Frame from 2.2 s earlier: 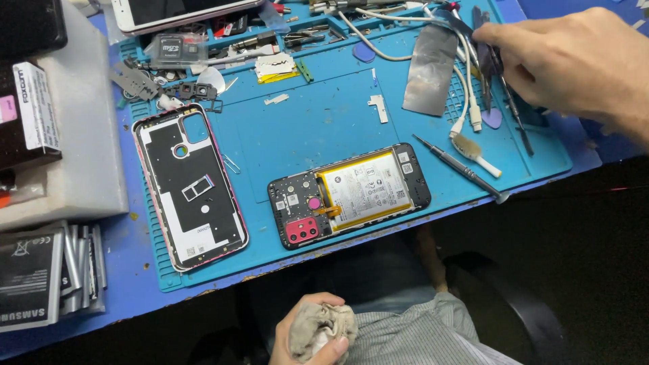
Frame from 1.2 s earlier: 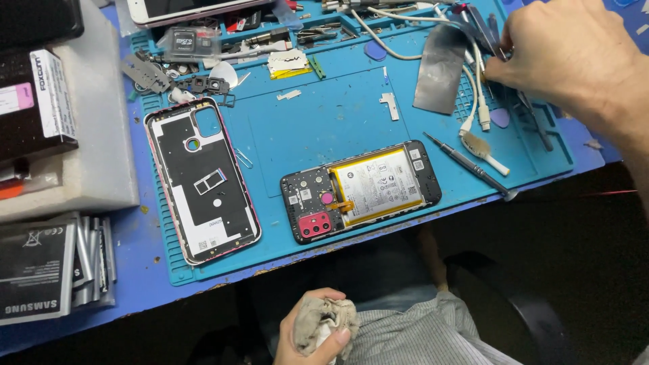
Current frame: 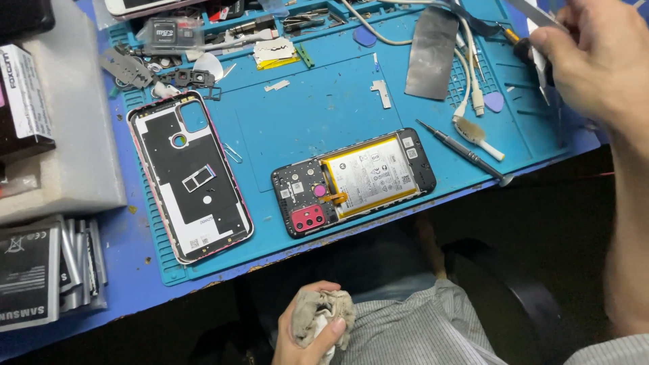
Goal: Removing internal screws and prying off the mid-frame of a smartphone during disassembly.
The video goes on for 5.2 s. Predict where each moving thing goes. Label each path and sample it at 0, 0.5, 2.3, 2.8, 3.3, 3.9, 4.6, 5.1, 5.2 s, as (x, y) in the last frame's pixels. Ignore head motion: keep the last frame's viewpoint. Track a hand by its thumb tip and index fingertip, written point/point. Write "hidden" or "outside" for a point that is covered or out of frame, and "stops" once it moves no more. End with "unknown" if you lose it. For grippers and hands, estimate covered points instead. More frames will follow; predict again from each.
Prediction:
crumpled beige cloth: (322, 317) (328, 313) (341, 304) (340, 279) (345, 260) (337, 280) (338, 281) stops
metal tweezers: (536, 51) (554, 78) (504, 117) (498, 115) (480, 111) (460, 106) (474, 89) outside outside
dark gray flexible sheet: (431, 54) (431, 54) (431, 54) (431, 54) (431, 54) (427, 58) (433, 41) outside outside
left hand: (346, 318)/(339, 291) (352, 314)/(345, 288) (359, 308)/(357, 281) (359, 278)/(358, 269) (354, 280)/(362, 241) (357, 282)/(357, 286) (358, 281)/(353, 286) (363, 283)/(362, 270) (363, 282)/(365, 272)
right hand: (539, 30)/(544, 29) (596, 4)/(597, 19) (554, 74)/(541, 111) (548, 69)/(539, 113) (550, 84)/(553, 126) (468, 105)/(439, 64) (467, 49)/(442, 43) outside outside

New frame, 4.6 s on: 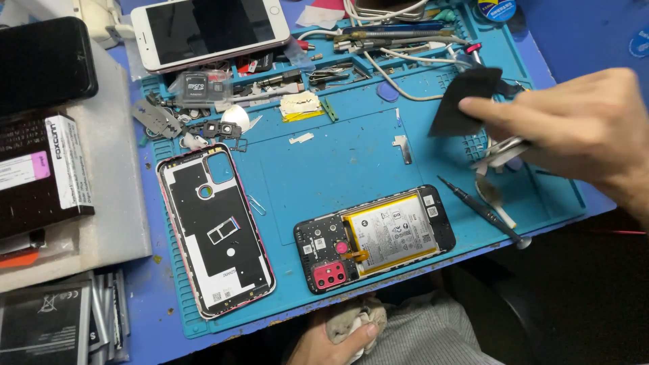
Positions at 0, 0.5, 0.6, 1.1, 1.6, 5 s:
metal tweezers: (504, 152) (555, 25) (548, 25) (456, 81) (458, 79) hidden
dark gray flexible sheet: (463, 101) (518, 29) (522, 41) (523, 53) (523, 53) hidden
black and gold thick-handled screwdriver: (558, 117) (558, 117) (558, 117) (558, 117) (558, 117) (468, 232)
left hand: (377, 324)/(369, 324) (383, 328)/(379, 310) (383, 327)/(382, 312) (384, 330)/(382, 317) (386, 333)/(378, 301) (352, 303)/(289, 251)
right hand: (496, 109)/(471, 103) (545, 26)/(530, 24) (554, 38)/(538, 18) (468, 106)/(464, 80) (468, 98)/(470, 64) (485, 241)/(467, 211)

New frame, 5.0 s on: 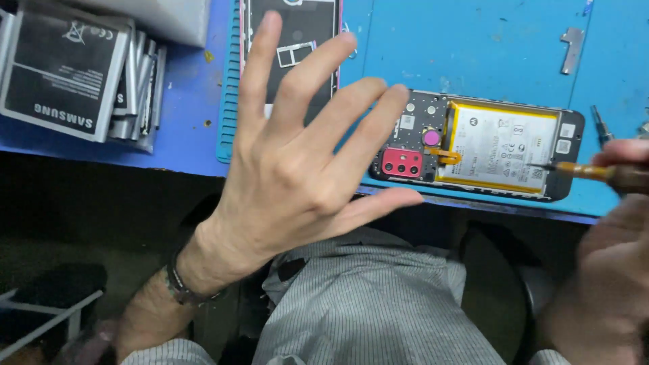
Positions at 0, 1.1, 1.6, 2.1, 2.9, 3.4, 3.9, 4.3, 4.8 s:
black and gold thick-handled screwdriver: (619, 176) (528, 201) (606, 148) outside hidden hidden hidden hidden hidden
slim dark precision screwdriver: (603, 130) (603, 130) (603, 130) (603, 130) (621, 210) (593, 200) (543, 182) (458, 152) (457, 144)
left hand: (438, 189)/(390, 92) (396, 152)/(399, 176) (313, 53)/(298, 44) (461, 144)/(461, 123) (393, 109)/(445, 97) (383, 101)/(431, 87) (355, 112)/(419, 85) (355, 103)/(362, 105) (378, 120)/(386, 112)
right hand: (635, 195)/(609, 158) (571, 232)/(542, 192) unknown

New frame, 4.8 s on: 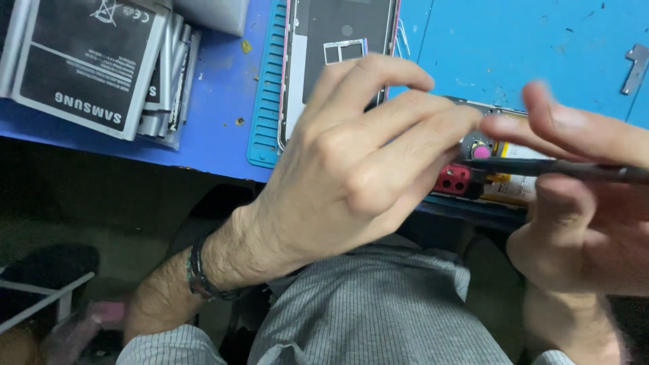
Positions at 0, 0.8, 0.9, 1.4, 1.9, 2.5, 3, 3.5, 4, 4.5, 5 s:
slim dark precision screwdriver: (563, 169) hidden hidden hidden (599, 172) (553, 168) (551, 159) (540, 163) (528, 163) (505, 167) (532, 173)
left hand: (459, 131)/(467, 123) (509, 176)/(534, 154) (524, 185)/(520, 165) (534, 175)/(511, 151) (454, 215)/(493, 106) (445, 202)/(446, 108) (444, 203)/(442, 108) (447, 203)/(441, 106) (451, 199)/(452, 110) (514, 188)/(474, 156) (505, 173)/(491, 154)
right hand: (581, 171)/(551, 123) (555, 163)/(575, 133) (574, 207)/(569, 162) (531, 183)/(567, 143) (603, 160)/(607, 140) (606, 192)/(598, 106) (586, 152)/(570, 144) (611, 162)/(588, 171) (604, 171)/(586, 144) (592, 177)/(576, 111) (577, 156)/(574, 136)

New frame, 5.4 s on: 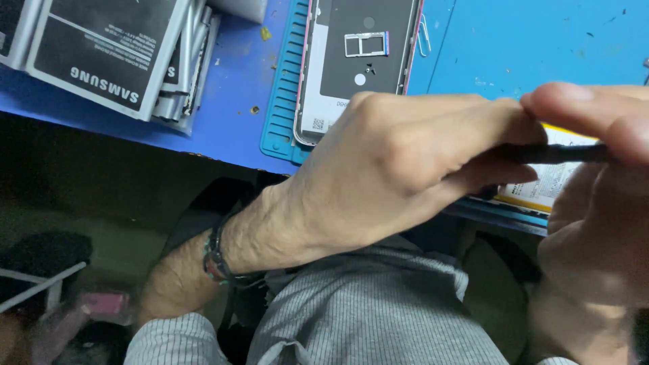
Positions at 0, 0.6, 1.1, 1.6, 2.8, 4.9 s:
slim dark precision screwdriver: (563, 153) (553, 152) (569, 151) (559, 141) (564, 169) (546, 190)
left hand: (529, 175)/(533, 139) (451, 189)/(478, 100) (449, 205)/(473, 106) (444, 201)/(461, 109) (441, 196)/(456, 112) (429, 192)/(479, 109)
right hand: (618, 152)/(600, 144) (627, 159)/(615, 63) (633, 173)/(610, 84) (631, 157)/(614, 67) (647, 170)/(584, 158) (639, 218)/(581, 122)

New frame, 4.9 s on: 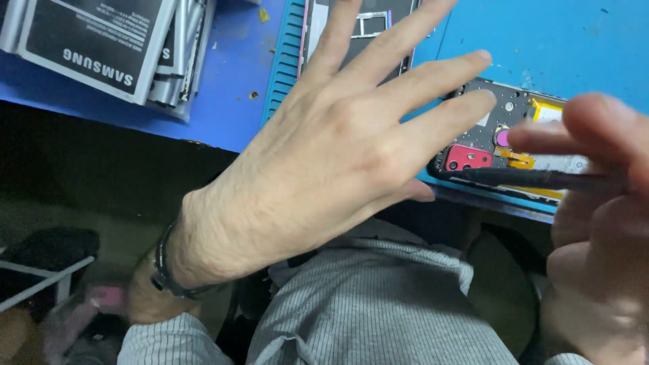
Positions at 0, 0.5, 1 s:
left hand: (428, 183)/(477, 96) (435, 179)/(468, 88) (428, 175)/(465, 100)

